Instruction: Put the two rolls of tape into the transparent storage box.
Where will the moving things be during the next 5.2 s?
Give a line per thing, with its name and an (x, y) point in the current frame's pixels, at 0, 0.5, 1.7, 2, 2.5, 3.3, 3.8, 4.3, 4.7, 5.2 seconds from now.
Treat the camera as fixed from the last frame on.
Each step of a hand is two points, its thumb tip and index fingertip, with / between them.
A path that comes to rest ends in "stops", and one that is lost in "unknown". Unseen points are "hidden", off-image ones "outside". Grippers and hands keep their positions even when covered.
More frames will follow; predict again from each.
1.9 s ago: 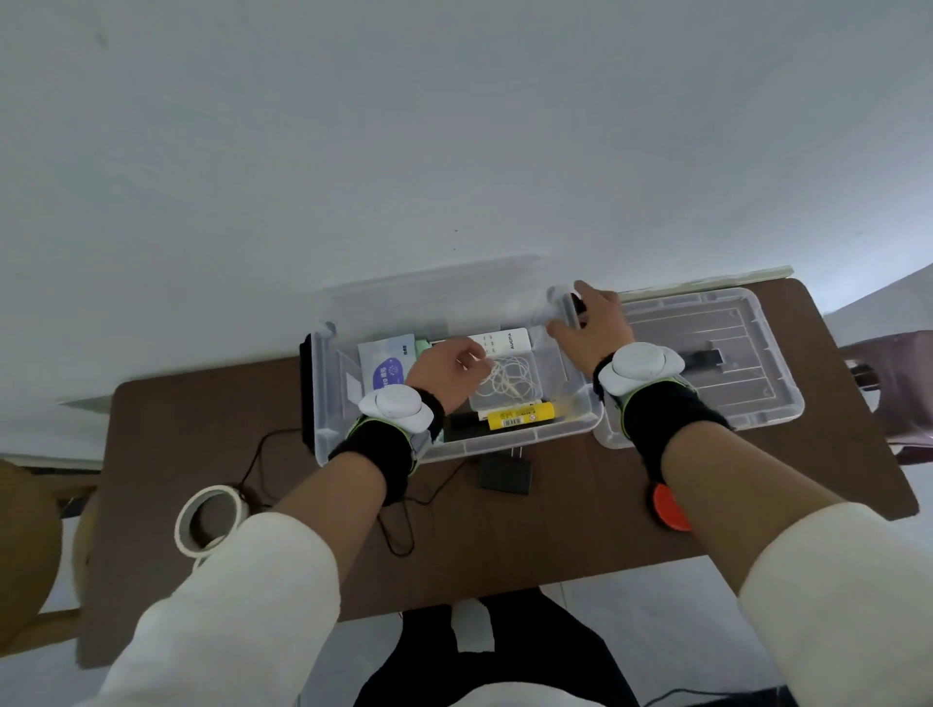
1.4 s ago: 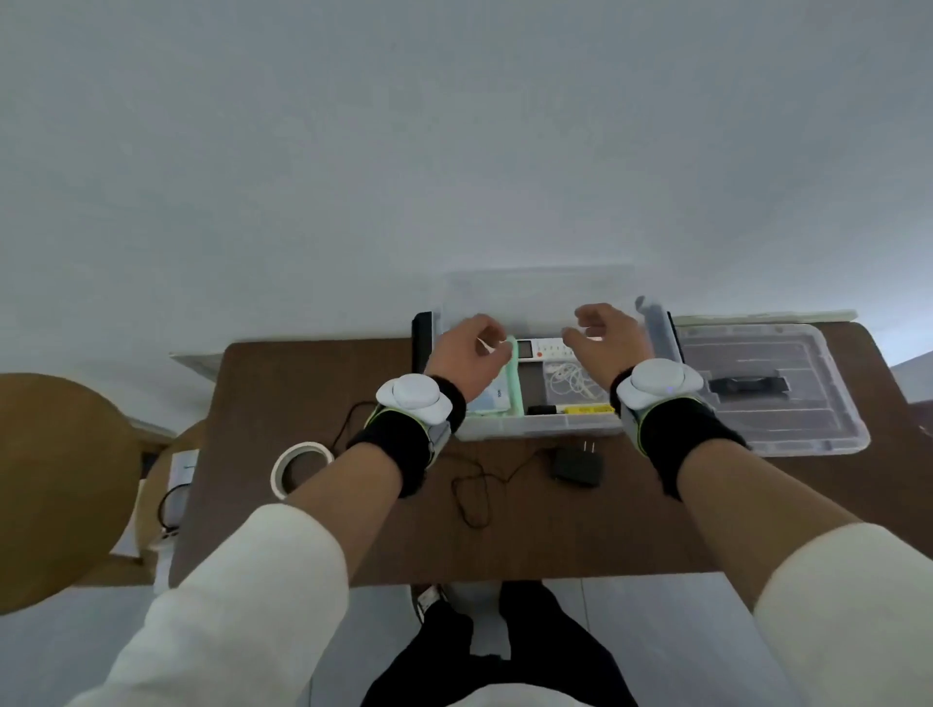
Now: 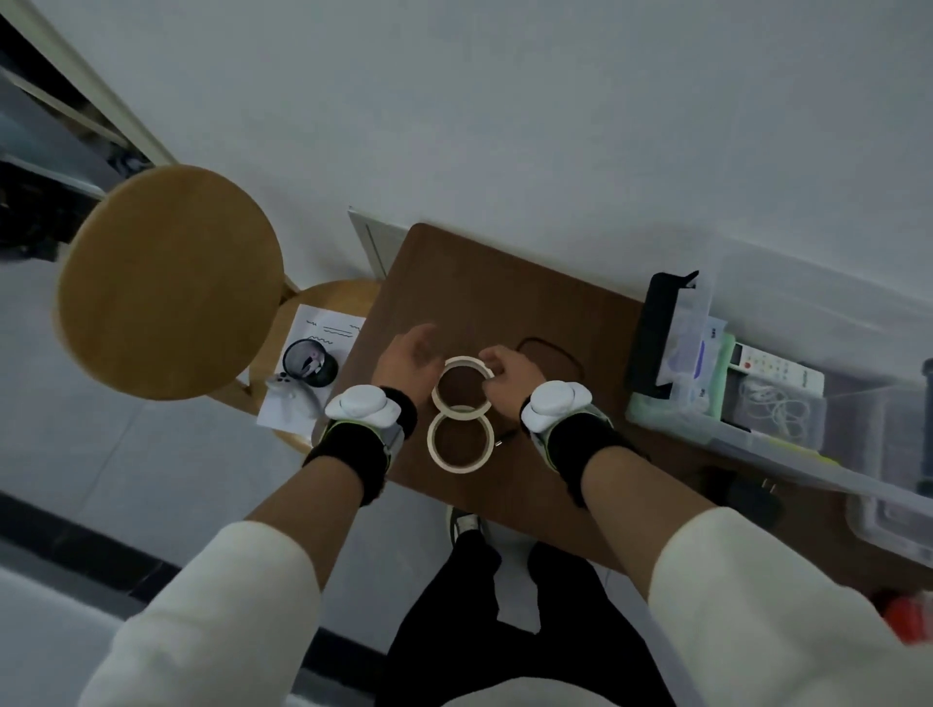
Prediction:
roll of white tape: (464, 388) (464, 388) (574, 293) (711, 296) (833, 345) (814, 396) (798, 406) (805, 413) stops
left hand: (439, 357)/(439, 327) (437, 381)/(445, 361) (536, 286)/(548, 262) (676, 278)/(683, 260) (808, 320)/(801, 307) (797, 373)/(789, 364) (781, 383)/(773, 374) (779, 387)/(775, 384) (805, 375)/(798, 374) (837, 321)/(825, 322)
right hand: (488, 385)/(479, 358) (490, 384)/(493, 353) (609, 289)/(607, 271) (748, 298)/(750, 282) (875, 347)/(875, 336) outside outside outside outside (914, 342)/(911, 325)

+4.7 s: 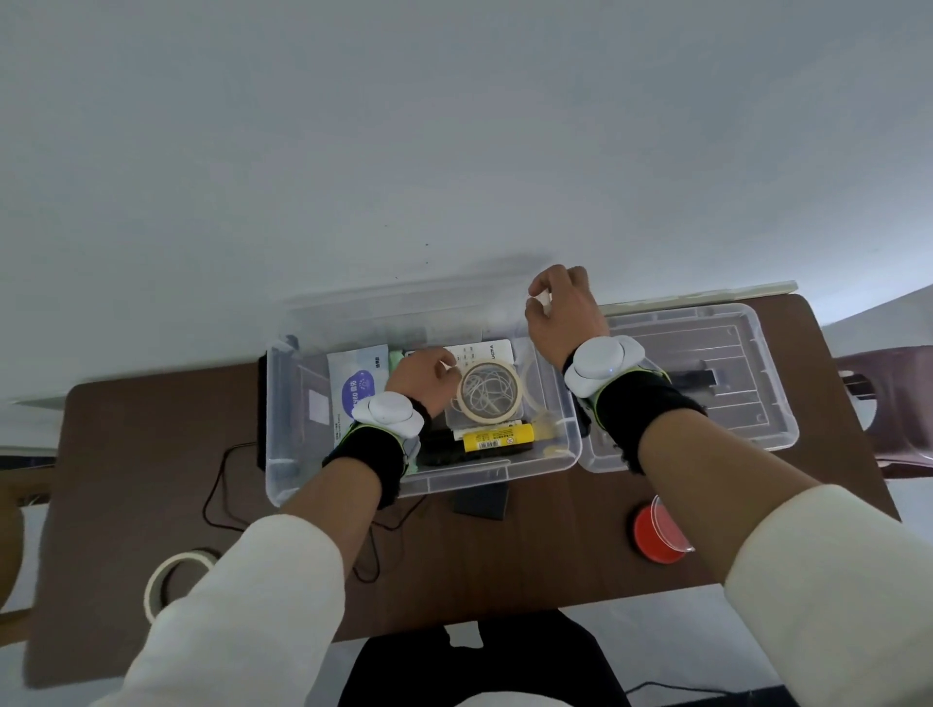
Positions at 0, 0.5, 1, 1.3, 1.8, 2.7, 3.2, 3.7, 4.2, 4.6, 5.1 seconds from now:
roll of white tape: (181, 586) (181, 586) (181, 586) (181, 586) (181, 586) (173, 592) (120, 544) (139, 433) (327, 389) (434, 392) (477, 388)
left hand: (451, 369)/(454, 367) (392, 337)/(387, 340) (209, 368)/(215, 366) (113, 442)/(117, 439) (75, 550)/(78, 546) (134, 601)/(146, 583) (91, 550)/(98, 526) (106, 426)/(102, 415) (292, 378)/(290, 366) (405, 376)/(403, 367) (450, 377)/(449, 367)
right hand: (538, 299)/(536, 289) (448, 330)/(454, 310) (288, 375)/(296, 354) (183, 433)/(192, 410) (150, 547)/(146, 523) (197, 575)/(190, 551) (145, 525)/(138, 508) (184, 410)/(189, 389) (373, 376)/(380, 357) (494, 352)/(487, 345) (549, 313)/(554, 294)

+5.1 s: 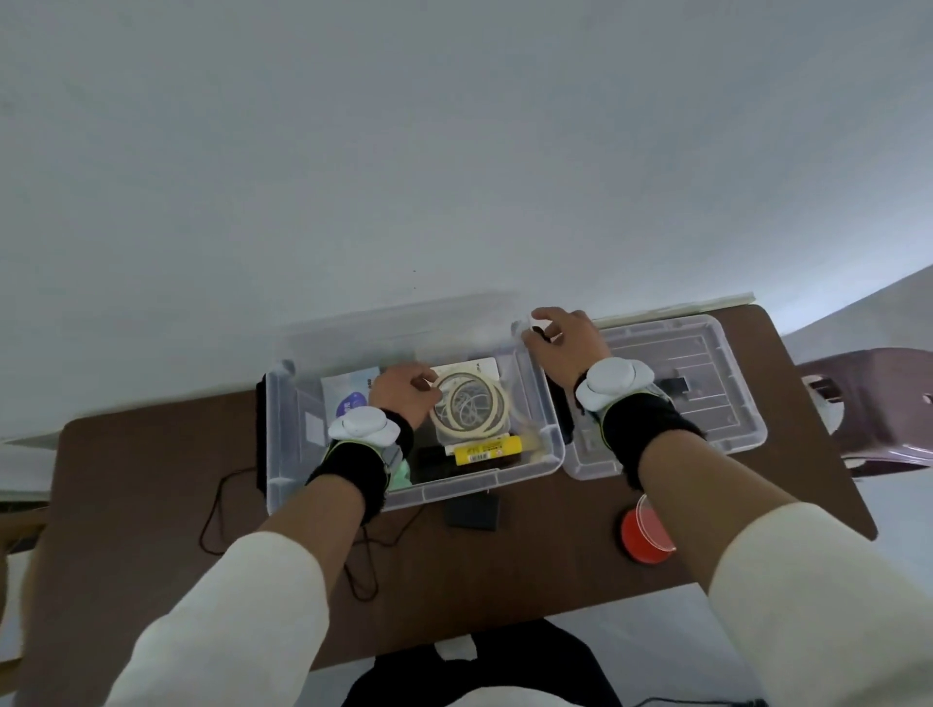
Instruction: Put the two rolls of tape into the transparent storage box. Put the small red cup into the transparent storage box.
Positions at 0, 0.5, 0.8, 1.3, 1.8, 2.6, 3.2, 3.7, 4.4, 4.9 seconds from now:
left hand: (439, 393)/(438, 384) (455, 389)/(451, 381) (455, 391)/(455, 383) (455, 388)/(450, 381) (491, 374)/(485, 371) (635, 468)/(637, 461) (662, 512)/(666, 488) (657, 515)/(659, 477) (638, 512)/(652, 488) (629, 515)/(642, 498)
right hand: (528, 328)/(531, 311) (525, 316)/(533, 311) (524, 315)/(531, 314) (530, 324)/(536, 336) (547, 367)/(553, 362) (676, 509)/(685, 499) (692, 545)/(711, 533) (657, 536)/(701, 519) (650, 554)/(671, 547) (649, 556)/(664, 543)

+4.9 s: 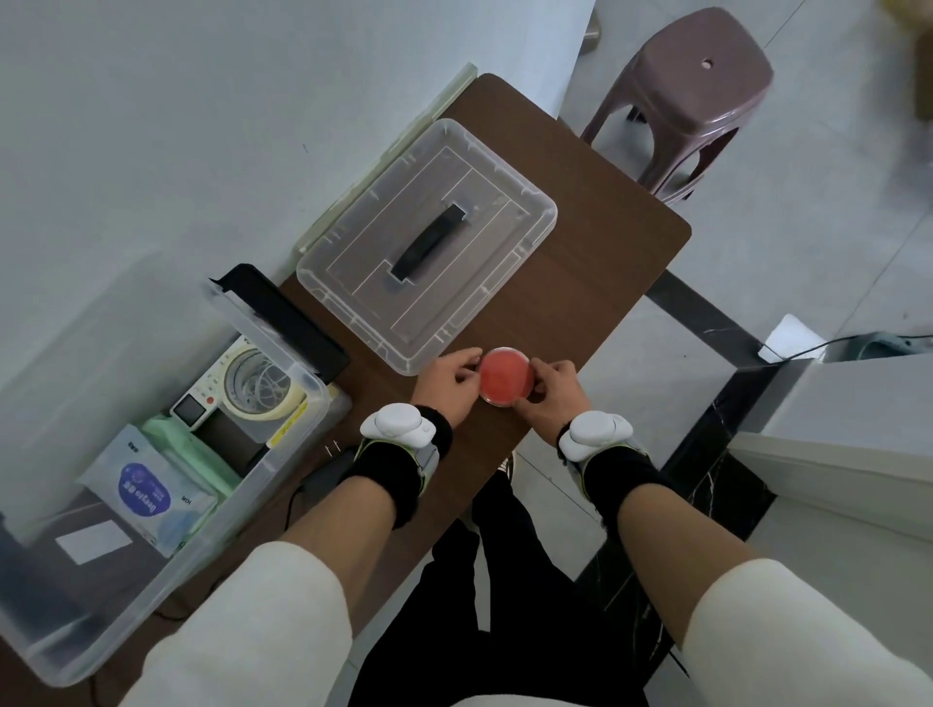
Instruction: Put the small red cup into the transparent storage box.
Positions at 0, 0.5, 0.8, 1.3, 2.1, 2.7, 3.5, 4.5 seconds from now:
small red cup: (504, 376) (504, 376) (507, 367) (488, 299) (199, 327) (152, 371) (234, 383) (250, 379)
left hand: (470, 376)/(478, 349) (483, 379)/(477, 364) (486, 367)/(484, 350) (471, 294)/(455, 286) (160, 347)/(156, 321) (128, 397)/(127, 378) (209, 392)/(214, 384) (223, 384)/(226, 371)
right hand: (510, 397)/(522, 373) (522, 383)/(528, 364) (529, 365)/(532, 357) (517, 299)/(511, 283) (230, 302)/(225, 282) (173, 336)/(179, 323) (195, 290)/(207, 281) (207, 297)/(204, 282)

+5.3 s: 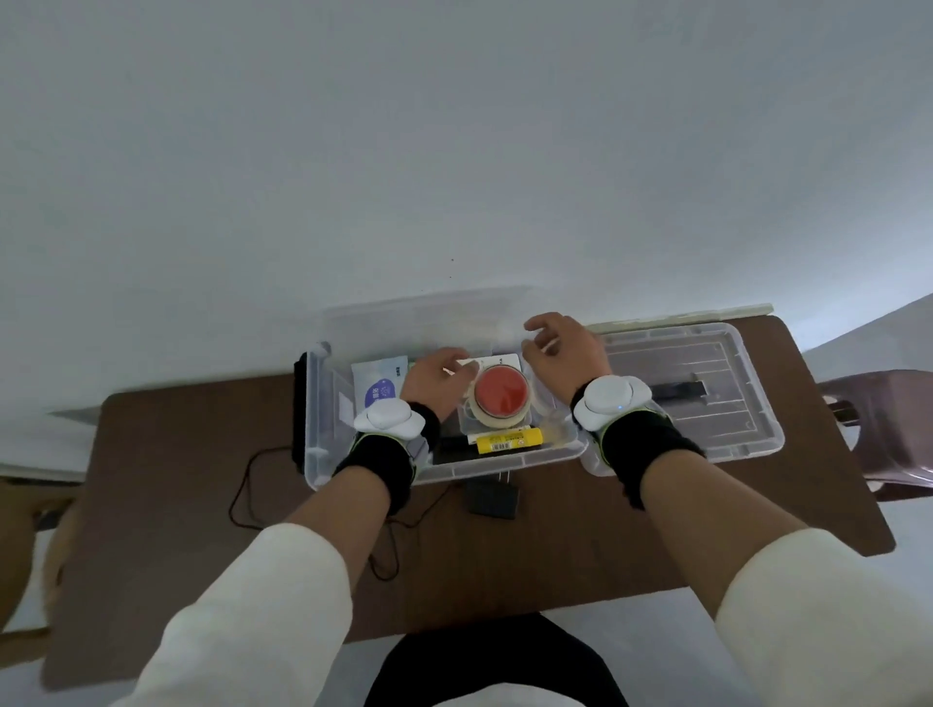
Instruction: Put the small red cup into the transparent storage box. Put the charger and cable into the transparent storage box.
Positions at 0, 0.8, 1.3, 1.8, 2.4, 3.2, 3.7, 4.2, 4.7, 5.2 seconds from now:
black charger with cable: (491, 497) (491, 497) (491, 497) (491, 497) (490, 497) (489, 503) (481, 519) (456, 527) (403, 484) (377, 419)
left hand: (474, 365)/(469, 359) (399, 436)/(392, 444) (411, 502)/(417, 518) (440, 524)/(437, 500) (455, 511)/(449, 482) (459, 504)/(458, 483) (441, 519)/(451, 499) (403, 545)/(407, 532) (348, 554)/(364, 537) (343, 528)/(361, 517)
right hand: (525, 341)/(524, 328) (462, 422)/(459, 416) (484, 476)/(497, 497) (499, 525)/(507, 500) (504, 515)/(509, 480) (508, 511)/(514, 487) (492, 537)/(492, 520) (471, 551)/(469, 519) (411, 522)/(414, 482) (386, 444)/(389, 422)

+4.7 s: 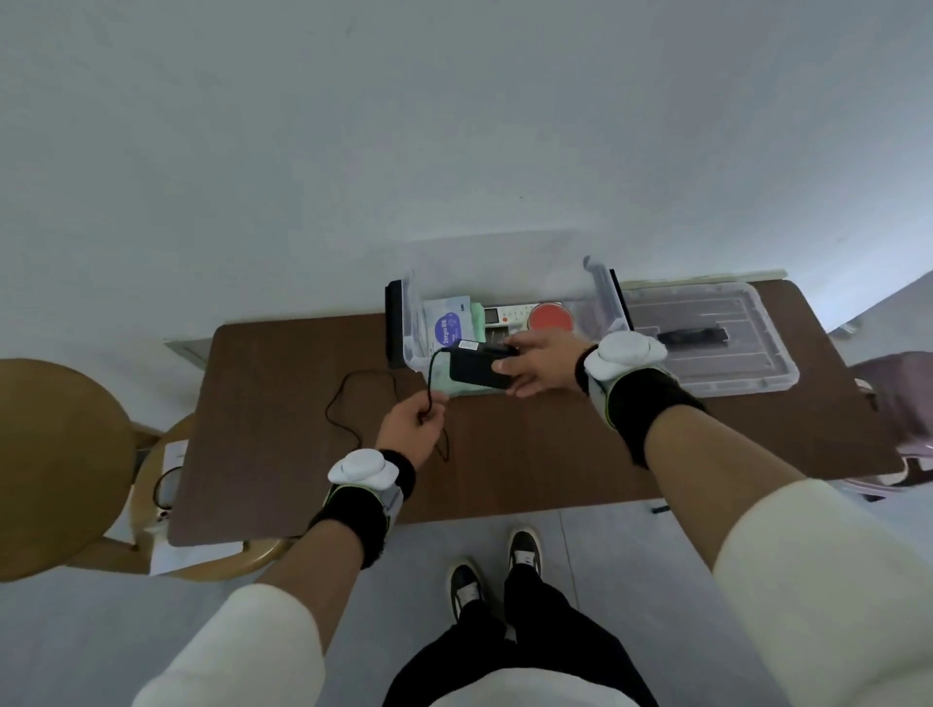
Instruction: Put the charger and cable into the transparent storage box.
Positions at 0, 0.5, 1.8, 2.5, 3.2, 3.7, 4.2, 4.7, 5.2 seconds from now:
black charger with cable: (481, 364) (470, 296) (496, 297) (493, 232) (473, 248) (475, 287) (480, 237) (480, 266) (492, 280)
left hand: (436, 417)/(448, 407) (443, 376)/(457, 368) (463, 287)/(452, 287) (490, 261)/(502, 286) (496, 278)/(493, 288) (451, 285)/(469, 286) (481, 325)/(500, 326) (486, 273)/(496, 290) (481, 273)/(499, 274)
right hand: (497, 371)/(494, 353) (483, 303)/(482, 294) (498, 272)/(503, 292) (501, 219)/(503, 243) (484, 225)/(477, 250) (483, 256)/(478, 282) (491, 219)/(487, 241) (491, 235)/(484, 268) (500, 253)/(495, 274)

